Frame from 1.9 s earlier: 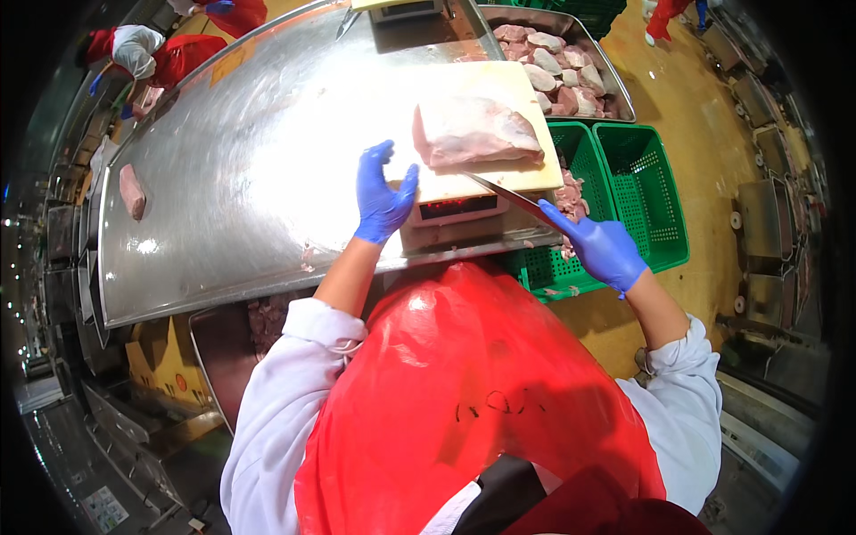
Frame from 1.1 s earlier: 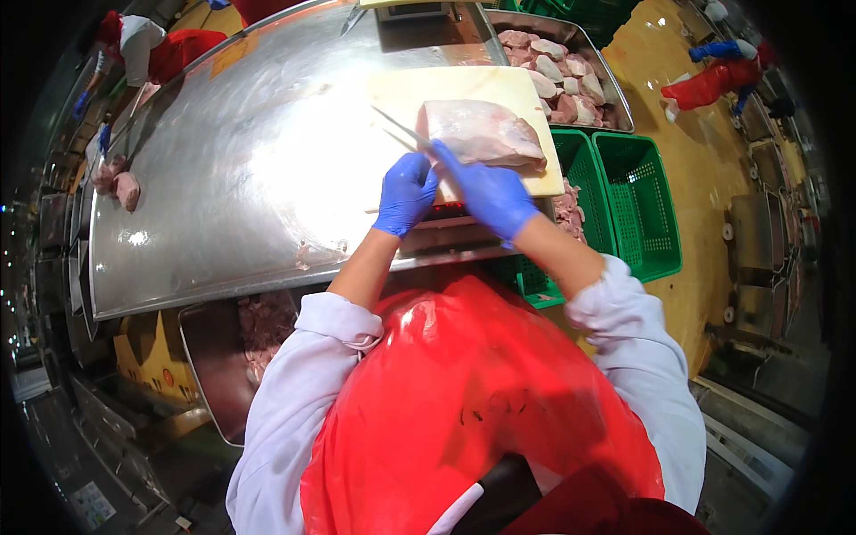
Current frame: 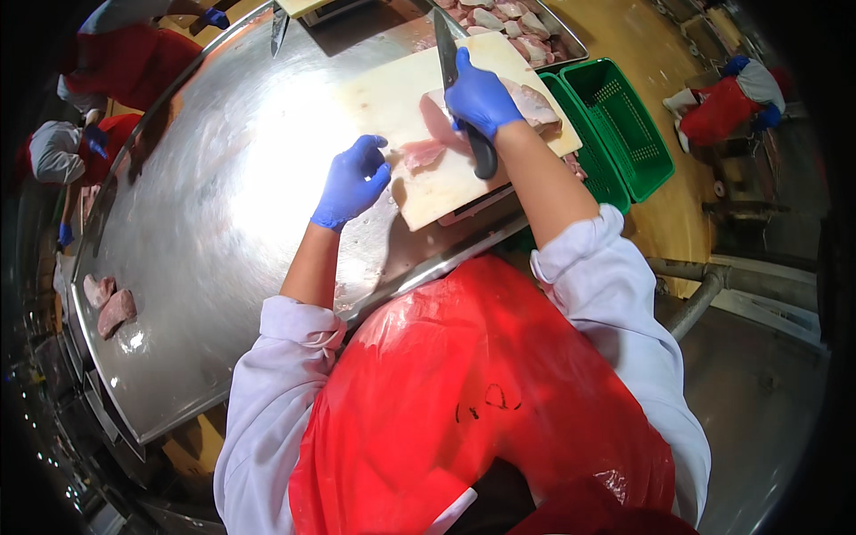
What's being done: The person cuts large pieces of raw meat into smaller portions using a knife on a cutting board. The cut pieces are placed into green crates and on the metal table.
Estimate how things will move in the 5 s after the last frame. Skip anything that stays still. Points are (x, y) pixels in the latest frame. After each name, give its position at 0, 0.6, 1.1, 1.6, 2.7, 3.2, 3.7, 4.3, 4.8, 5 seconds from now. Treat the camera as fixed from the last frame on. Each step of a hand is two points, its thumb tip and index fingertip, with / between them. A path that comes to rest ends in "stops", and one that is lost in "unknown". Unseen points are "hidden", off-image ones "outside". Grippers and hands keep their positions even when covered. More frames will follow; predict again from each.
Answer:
large knife with black handle: (456, 88) (501, 186) (461, 95) (452, 132) (479, 195) (472, 177) (614, 226) (645, 182) (648, 159) (652, 157)
thin pink meat trimmings: (421, 155) (421, 155) (421, 155) (421, 155) (421, 155) (422, 134) (428, 114) (487, 157) (478, 150) (605, 93)
left hand: (387, 165)/(383, 147) (436, 101)/(421, 89) (429, 107)/(426, 100) (429, 107)/(427, 98) (411, 125)/(392, 93) (423, 146)/(421, 134) (426, 96)/(411, 98) (476, 165)/(466, 170) (466, 155)/(460, 158) (583, 98)/(545, 72)
right hand: (456, 91)/(466, 58) (508, 225)/(524, 162) (448, 88)/(470, 69) (426, 135)/(450, 112) (508, 248)/(495, 190) (501, 226)/(485, 172) (607, 263)/(630, 222) (640, 214)/(658, 179) (642, 189)/(661, 155) (640, 183)/(654, 153)

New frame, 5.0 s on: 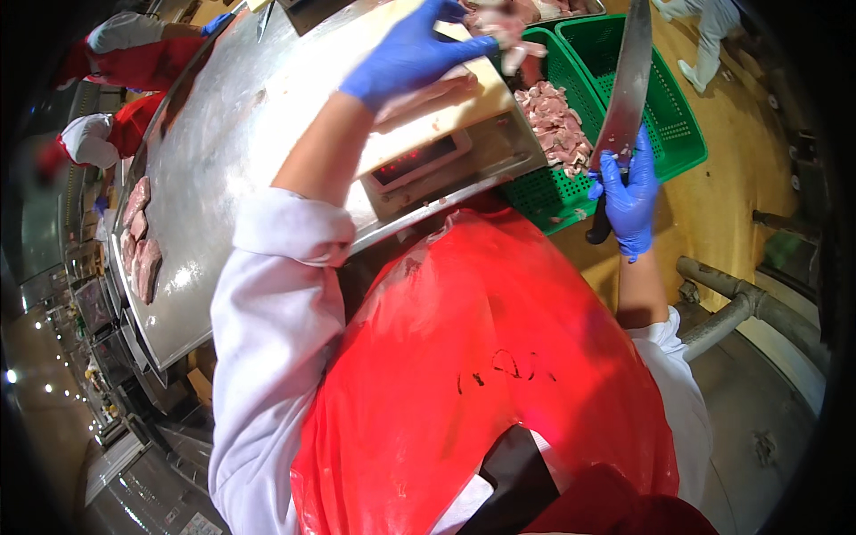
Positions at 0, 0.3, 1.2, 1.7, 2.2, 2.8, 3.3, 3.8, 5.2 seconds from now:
large knife with black handle: (622, 120) (506, 104) (395, 67) (408, 46) (387, 111) (385, 119) (399, 146) (404, 155) (331, 105)
large rounded piece of raw pork: (417, 94) (400, 83) (374, 102) (380, 95) stops
fatty flap of meat: hidden hidden hidden hidden hidden hidden (349, 114) (340, 127) (327, 131)
left hand: (481, 44)/(449, 23) (366, 64)/(358, 64) (341, 95)/(339, 95) (348, 93)/(349, 97) (348, 98)/(337, 100) (350, 103)/(342, 95) (336, 105)/(334, 106) (307, 129)/(302, 133) (323, 144)/(314, 130)
right hand: (600, 155)/(628, 115) (496, 126)/(499, 104) (391, 81)/(395, 62) (402, 65)/(407, 40) (388, 122)/(370, 81) (377, 124)/(357, 81) (420, 159)/(379, 112) (467, 189)/(407, 142) (357, 143)/(339, 94)

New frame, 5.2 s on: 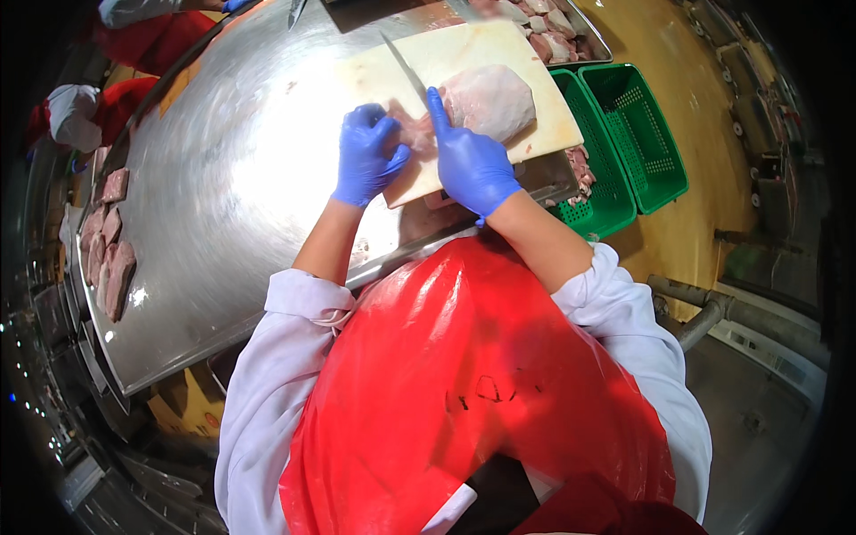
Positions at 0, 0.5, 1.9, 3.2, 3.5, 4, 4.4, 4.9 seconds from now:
large knife with black handle: (431, 104) (524, 229) (565, 141) (541, 136) (460, 113) (511, 155) (589, 193) (540, 148)
fatty flap of meat: (412, 131) (351, 84) hidden hidden hidden hidden hidden hidden
small meat scrap: hidden hidden hidden hidden hidden (452, 151) (393, 167) hidden
left hand: (403, 144)/(399, 127) (335, 77)/(352, 70) (470, 177)/(445, 141) (452, 152)/(445, 158) (446, 146)/(441, 152) (442, 153)/(439, 158) (391, 164)/(382, 160) (350, 134)/(349, 141)
right hand: (451, 149)/(441, 96) (541, 262)/(542, 209) (562, 171)/(568, 137) (564, 178)/(558, 131) (483, 139)/(465, 95) (558, 184)/(515, 145) (613, 215)/(593, 174) (548, 184)/(554, 132)

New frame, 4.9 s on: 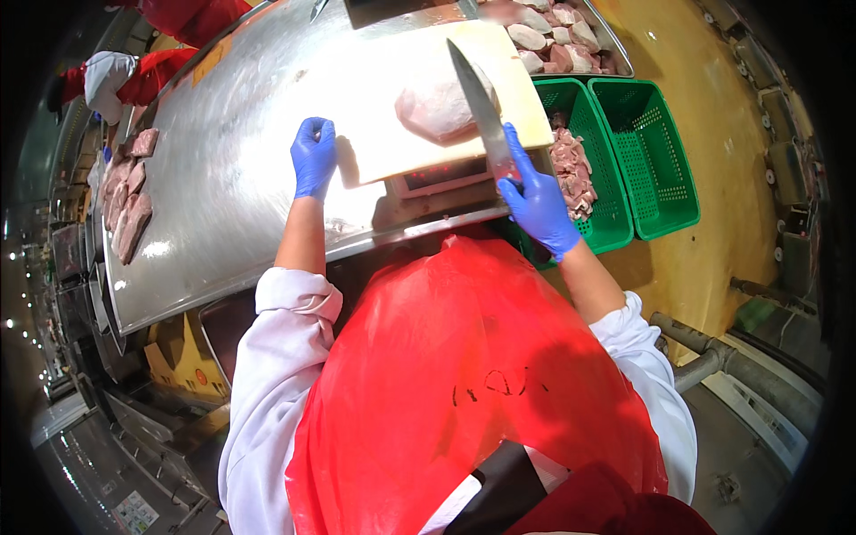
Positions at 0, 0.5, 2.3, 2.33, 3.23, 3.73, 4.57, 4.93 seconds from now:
large knife with black handle: (496, 144) (431, 129) (581, 249) (585, 248) (603, 220) (617, 241) (597, 202) (606, 266)
large rounded piece of raw pork: (444, 104) (444, 104) (444, 104) (444, 104) (444, 104) (426, 77) hidden hidden
rectangular block of raw pork: hidden hidden hidden hidden hidden hidden (446, 20) (455, 39)
left hand: (330, 122)/(329, 128) (324, 107)/(324, 117) (422, 55)/(421, 57) (451, 56)/(451, 54) (440, 78)/(424, 30) (436, 82)/(430, 43) outside (438, 56)/(487, 43)
right hand: (504, 182)/(512, 128) (453, 170)/(440, 120) (558, 283)/(602, 252) (562, 281)/(605, 249) (593, 231)/(624, 202) (604, 262)/(634, 239) (579, 226)/(614, 202) (583, 284)/(627, 266)

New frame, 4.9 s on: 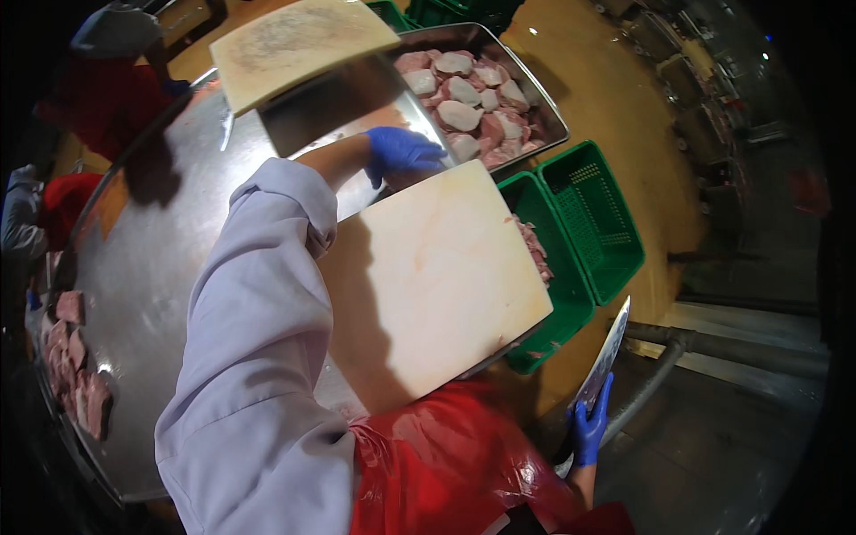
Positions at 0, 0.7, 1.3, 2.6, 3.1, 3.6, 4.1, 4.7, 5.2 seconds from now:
large knife with black handle: (597, 379) (604, 372) (595, 317) (449, 304) (459, 349) (443, 336) (546, 350) (481, 262) (468, 345)
rectangular block of raw pork: (408, 170) (255, 220) (364, 328) (451, 317) (459, 325) (459, 325) (459, 325) (454, 306) (454, 308)
left hand: (381, 183)/(440, 163) (250, 214)/(235, 187) (307, 326)/(296, 286) (385, 311)/(381, 315) (391, 324)/(385, 325) (383, 334)/(380, 336) (472, 303)/(464, 294) (417, 291)/(404, 281) (315, 342)/(284, 329)
right hand: (582, 400)/(612, 371) (590, 397)/(618, 368) (588, 345)/(617, 309) (464, 332)/(466, 286) (512, 355)/(466, 340) (485, 338)/(442, 331) (561, 367)/(561, 340) (479, 291)/(493, 233) (486, 353)/(483, 340)

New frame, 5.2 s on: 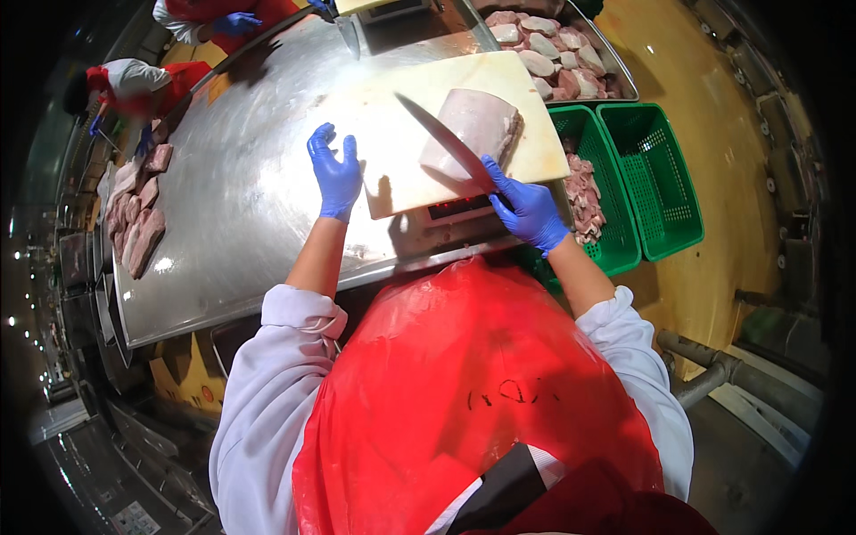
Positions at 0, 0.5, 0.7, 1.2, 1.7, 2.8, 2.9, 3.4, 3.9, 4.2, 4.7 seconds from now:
large knife with black handle: (476, 169) (556, 248) (537, 196) (483, 220) (434, 134) (596, 272) (605, 268) (593, 196) (485, 114) (477, 175) (527, 170)
rectangular block of raw pork: (469, 136) (469, 136) (470, 138) (470, 135) (470, 135) (485, 139) (489, 138) (481, 131) stops
left hand: (352, 138)/(333, 126) (449, 169)/(428, 164) (443, 169)/(429, 168) (413, 167)/(408, 169) (419, 175)/(413, 174) (504, 146)/(487, 94) (497, 152)/(495, 94) (394, 102)/(375, 102) (352, 136)/(354, 129) (346, 153)/(345, 145) (437, 165)/(427, 175)
right hand: (497, 196)/(487, 157) (567, 269)/(563, 234) (543, 232)/(550, 191) (515, 264)/(496, 220) (455, 183)/(447, 132) (577, 298)/(615, 268) (587, 293)/(623, 264) (582, 228)/(607, 188) (498, 149)/(496, 100) (519, 211)/(484, 170) (545, 214)/(541, 167)

